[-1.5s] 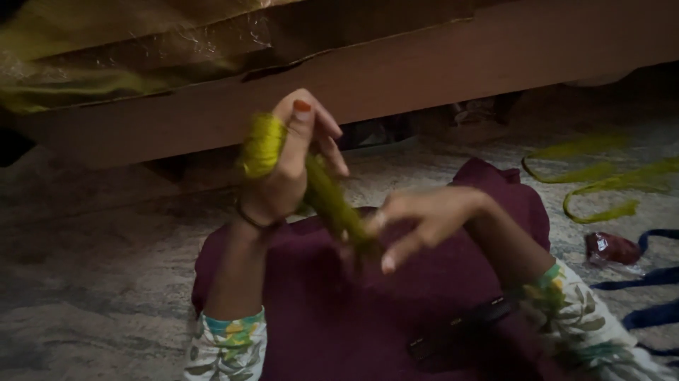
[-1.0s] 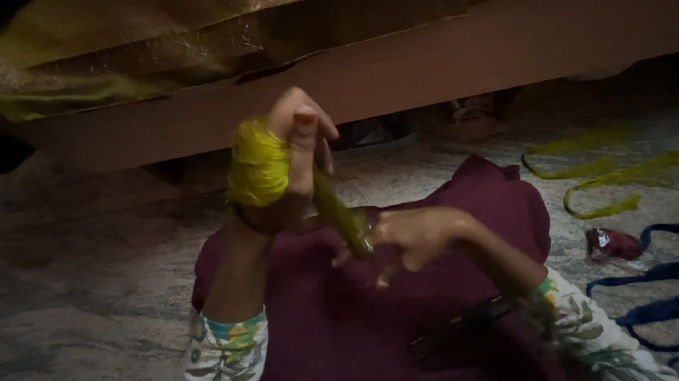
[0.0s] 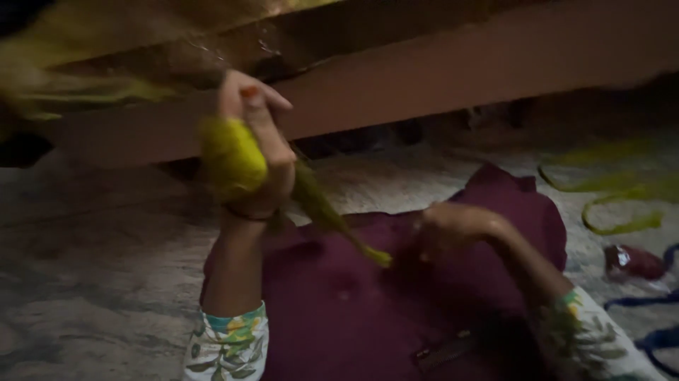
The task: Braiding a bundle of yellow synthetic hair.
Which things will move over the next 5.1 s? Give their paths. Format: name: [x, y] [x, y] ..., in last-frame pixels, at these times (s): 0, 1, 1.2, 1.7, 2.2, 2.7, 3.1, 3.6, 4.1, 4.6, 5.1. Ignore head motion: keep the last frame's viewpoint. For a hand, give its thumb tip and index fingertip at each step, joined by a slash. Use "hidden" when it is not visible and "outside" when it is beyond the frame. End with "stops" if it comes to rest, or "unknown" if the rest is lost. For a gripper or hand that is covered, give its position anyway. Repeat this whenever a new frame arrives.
bundle of yellow synthetic hair: [234, 159] [250, 161] [235, 168] [314, 158] [306, 142] [304, 141] [296, 142] [288, 144] [288, 146] [283, 142] [278, 173]
thin strand of yellow synthetic hair: hidden [340, 173] [346, 184] [358, 173] [374, 159] [369, 156] [357, 157] [349, 140] [347, 153] [346, 145] [353, 211]
left hand: [256, 97]/[280, 110] [246, 97]/[272, 97] [230, 108]/[255, 97] [357, 106]/[369, 110] [344, 84]/[369, 100] [333, 83]/[364, 98] [320, 88]/[351, 100] [312, 96]/[347, 110] [314, 101]/[347, 114] [306, 99]/[340, 110] [308, 121]/[339, 128]
right hand: [425, 257]/[409, 247] [384, 197]/[377, 204] [407, 207]/[402, 212] [351, 166]/[353, 154] [373, 160]/[361, 150] [369, 163]/[356, 162] [363, 165]/[352, 164] [363, 151]/[355, 154] [345, 168]/[345, 173] [362, 167]/[355, 177] [387, 276]/[357, 240]

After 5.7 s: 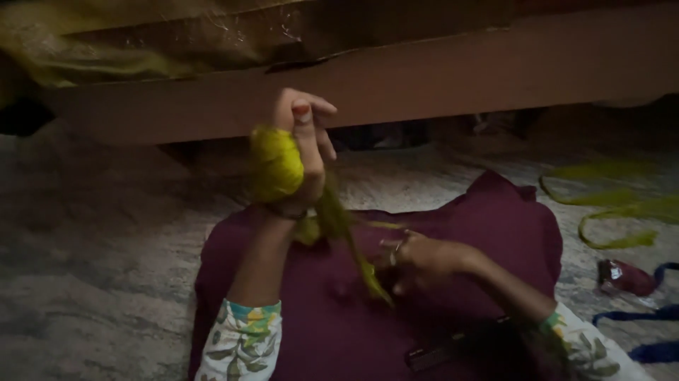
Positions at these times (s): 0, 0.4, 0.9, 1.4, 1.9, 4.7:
bundle of yellow synthetic hair: [276, 164] [311, 175] [224, 159] [222, 164] [340, 221] hidden
thin strand of yellow synthetic hair: [349, 196] [337, 188] [322, 179] [343, 178] [456, 228] [593, 236]
left hand: [300, 102]/[327, 112] [351, 129]/[364, 131] [218, 103]/[242, 94] [214, 113]/[236, 108] [353, 187]/[363, 181] [300, 209]/[300, 209]
right hand: [397, 288]/[374, 262] [367, 165]/[358, 145] [375, 212]/[371, 215] [420, 208]/[416, 210] [535, 235]/[534, 242] [565, 249]/[567, 241]

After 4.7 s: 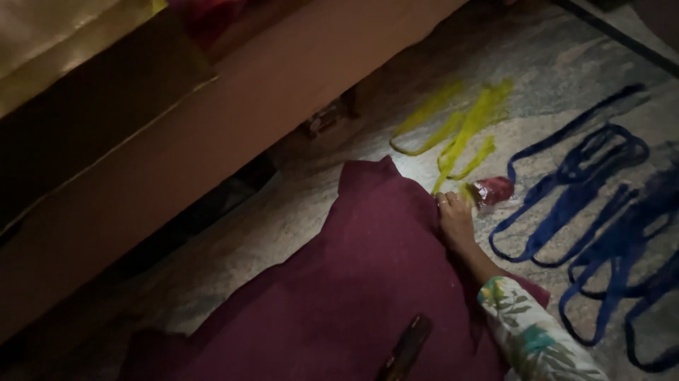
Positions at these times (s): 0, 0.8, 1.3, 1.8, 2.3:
bundle of yellow synthetic hair: hidden outside outside [67, 369] [73, 368]
thin strand of yellow synthetic hair: [451, 182] [412, 324] stops
left hand: [158, 375]/[161, 371] [127, 351]/[184, 300] [91, 324]/[151, 280] [66, 312]/[122, 267] [89, 310]/[158, 287]
right hand: [440, 203]/[438, 195] [203, 362]/[197, 352] [191, 341]/[182, 332] [177, 331]/[168, 320] [185, 328]/[182, 325]

